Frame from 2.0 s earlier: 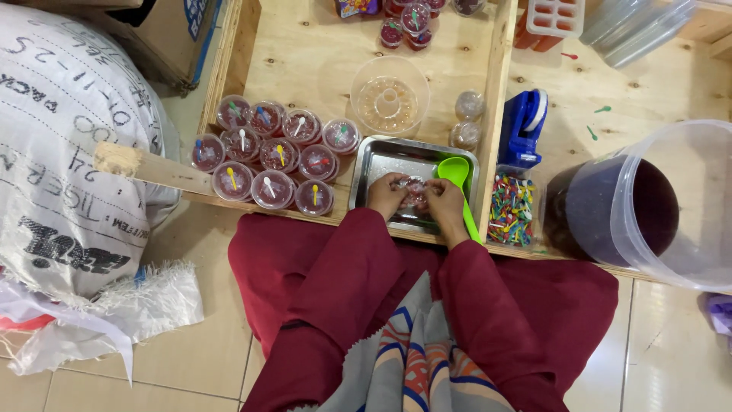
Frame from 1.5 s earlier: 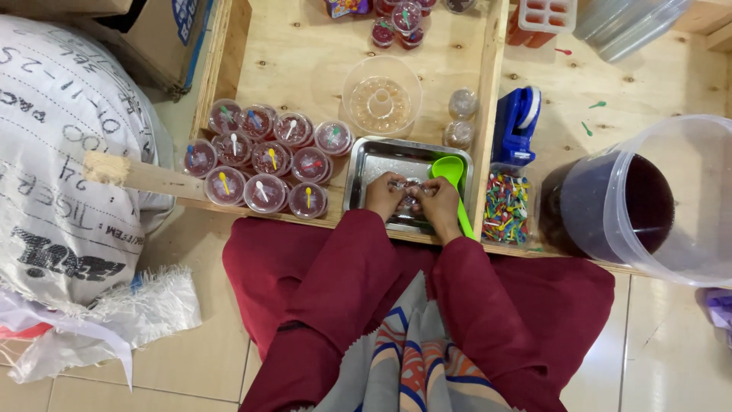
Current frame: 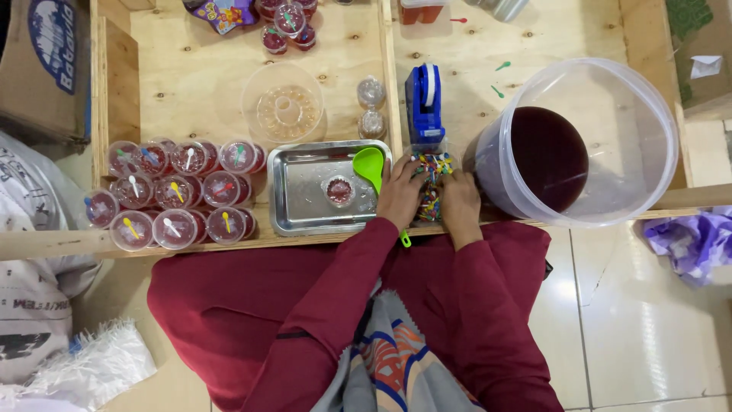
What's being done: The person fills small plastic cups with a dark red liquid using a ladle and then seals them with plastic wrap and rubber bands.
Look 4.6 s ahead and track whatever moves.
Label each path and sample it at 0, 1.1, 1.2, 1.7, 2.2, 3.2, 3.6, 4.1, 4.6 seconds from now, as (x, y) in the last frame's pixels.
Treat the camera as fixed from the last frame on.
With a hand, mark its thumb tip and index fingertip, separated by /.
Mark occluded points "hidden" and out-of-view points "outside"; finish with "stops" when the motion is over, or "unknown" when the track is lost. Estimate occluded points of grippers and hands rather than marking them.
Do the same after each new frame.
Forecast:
tiny yellow plastic spoon: hidden hidden hidden hidden (411, 177) (402, 165) hidden hidden hidden
left hand: (422, 190)/(427, 172) (416, 179)/(414, 176) (416, 178)/(414, 177) (413, 177)/(412, 173) (413, 176)/(412, 172) (406, 169)/(405, 162) (348, 189)/(347, 183) (345, 188)/(342, 184) (351, 190)/(344, 180)
right hand: (440, 190)/(441, 185) (427, 125)/(438, 125) (427, 123)/(436, 126) (433, 129)/(430, 136) (429, 138)/(427, 144) (428, 145)/(428, 145) (384, 181)/(381, 179) (353, 194)/(352, 191) (348, 197)/(348, 190)

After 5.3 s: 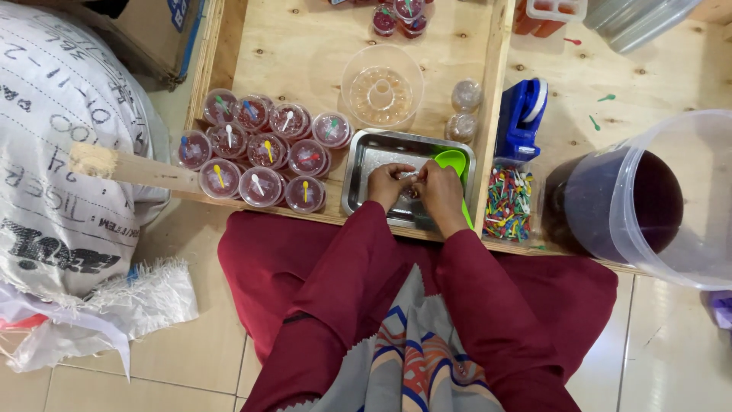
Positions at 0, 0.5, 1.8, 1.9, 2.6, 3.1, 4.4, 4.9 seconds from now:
lidded plastic cup of red jelly: (411, 187) (413, 187) (414, 188) (415, 189) (414, 188) (412, 186) (294, 157) (298, 155)
tiny yellow plastic spoon: hidden (413, 180) (413, 181) (415, 182) (415, 184) (412, 183) (293, 152) (296, 151)
left hand: (416, 181)/(412, 170) (416, 186)/(414, 171) (417, 188)/(414, 174) (415, 187)/(414, 172) (407, 176)/(407, 171) (399, 174)/(403, 167) (321, 184)/(293, 172) (325, 187)/(294, 174)
right hand: (416, 188)/(424, 179) (416, 185)/(423, 178) (419, 179)/(424, 175) (422, 179)/(424, 176) (421, 182)/(422, 178) (415, 182)/(419, 177) (316, 147)/(316, 140) (322, 149)/(323, 139)

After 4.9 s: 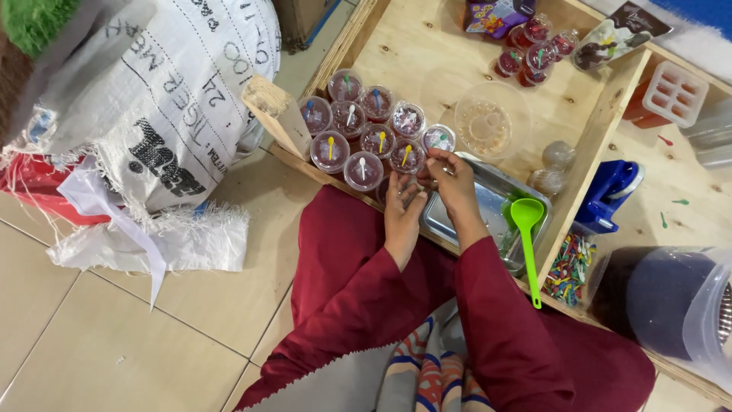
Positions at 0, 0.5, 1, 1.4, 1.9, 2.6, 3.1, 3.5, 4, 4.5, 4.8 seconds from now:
clear plastic cup with hinged lid: (548, 182) (548, 182) (548, 182) (548, 182) (548, 182) (547, 178) (543, 182) (555, 179) (558, 211) (506, 252) (505, 260)
left hand: (425, 196)/(393, 173) (444, 215)/(415, 185) (502, 228)/(508, 225) (490, 209)/(491, 216) (524, 209)/(533, 178) (524, 203)/(538, 163) (523, 207)/(535, 163) (523, 207)/(534, 165) (545, 205)/(544, 195) (498, 234)/(507, 224) (507, 265)/(513, 238)
right hand: (429, 160)/(431, 151) (476, 199)/(477, 188) (489, 238)/(493, 227) (494, 247)/(495, 241) (555, 198)/(571, 183) (545, 186)/(555, 169) (541, 189)/(548, 171) (552, 185)/(560, 165) (577, 217)/(575, 202) (512, 254)/(520, 244) (517, 254)/(517, 251)

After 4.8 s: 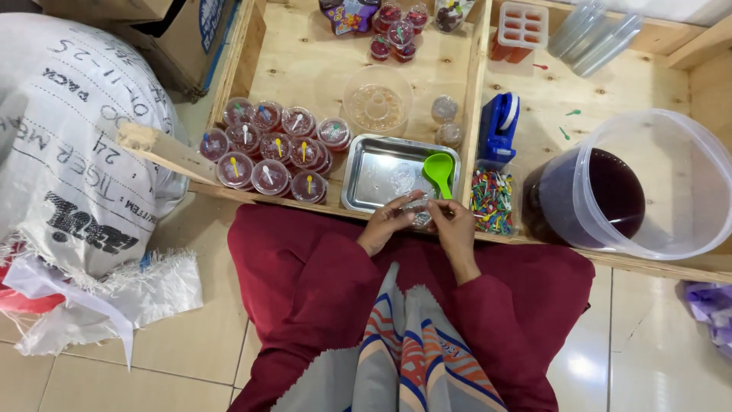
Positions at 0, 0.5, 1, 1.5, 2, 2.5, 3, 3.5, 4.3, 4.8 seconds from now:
green plastic ladle: (444, 185) (444, 188) (443, 187) (457, 179) (664, 182) (628, 187) (628, 184) (629, 182) (644, 192) (684, 201)
clear plastic cup with hinged lid: (420, 213) (407, 208) (405, 204) (406, 206) (403, 205) (428, 200) (621, 173) (609, 171) (623, 173) (615, 172)
left hand: (417, 216)/(418, 192) (417, 220)/(411, 187) (418, 223)/(406, 187) (418, 222)/(407, 188) (417, 220)/(409, 189) (445, 214)/(430, 182) (635, 202)/(621, 149) (619, 198)/(610, 152) (638, 200)/(620, 154) (634, 201)/(618, 153)
right hand: (429, 204)/(429, 202) (450, 211)/(455, 206) (458, 219)/(463, 207) (487, 196)/(481, 188) (693, 208)/(686, 195) (620, 198)/(619, 199) (592, 190)/(594, 189) (622, 207)/(620, 207) (660, 202)/(665, 197) outside/(729, 215)

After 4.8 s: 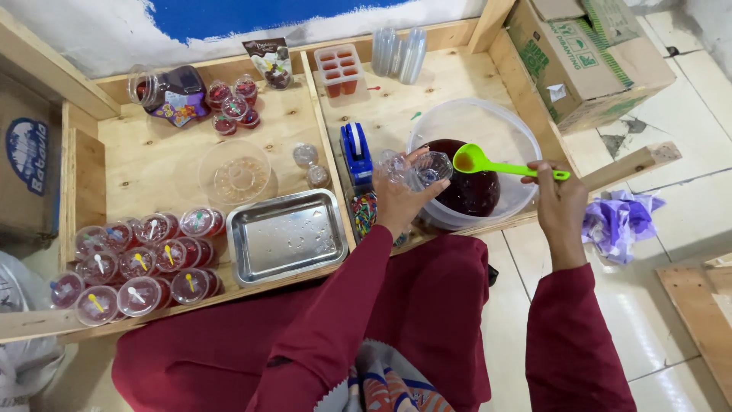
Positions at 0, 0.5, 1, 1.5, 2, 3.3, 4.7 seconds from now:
green plastic ladle: (501, 166) (512, 167) (483, 180) (480, 173) (517, 167) (492, 179) (483, 175)
right hand: (542, 168)/(525, 168) (571, 182)/(551, 181) (507, 227)/(503, 221) (490, 177)/(489, 173) (566, 179)/(546, 177) (521, 172)/(510, 177) (498, 182)/(497, 178)

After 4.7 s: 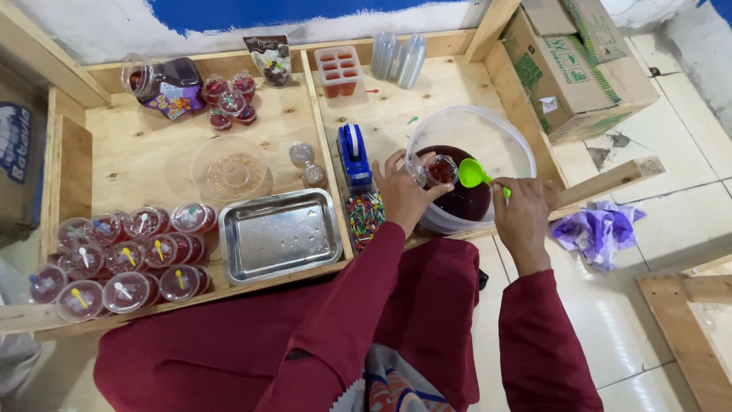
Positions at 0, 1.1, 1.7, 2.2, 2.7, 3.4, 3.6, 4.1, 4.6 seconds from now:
green plastic ladle: (483, 179) (478, 181) (478, 181) (510, 176) (473, 182) (476, 183) (488, 181) (502, 175) (494, 169)
right hand: (497, 185)/(496, 182) (494, 232)/(490, 221) (489, 182)/(491, 179) (556, 184)/(537, 186) (496, 223)/(492, 223) (486, 183)/(490, 181) (513, 178)/(510, 180) (552, 200)/(534, 199) (510, 200)/(506, 195)

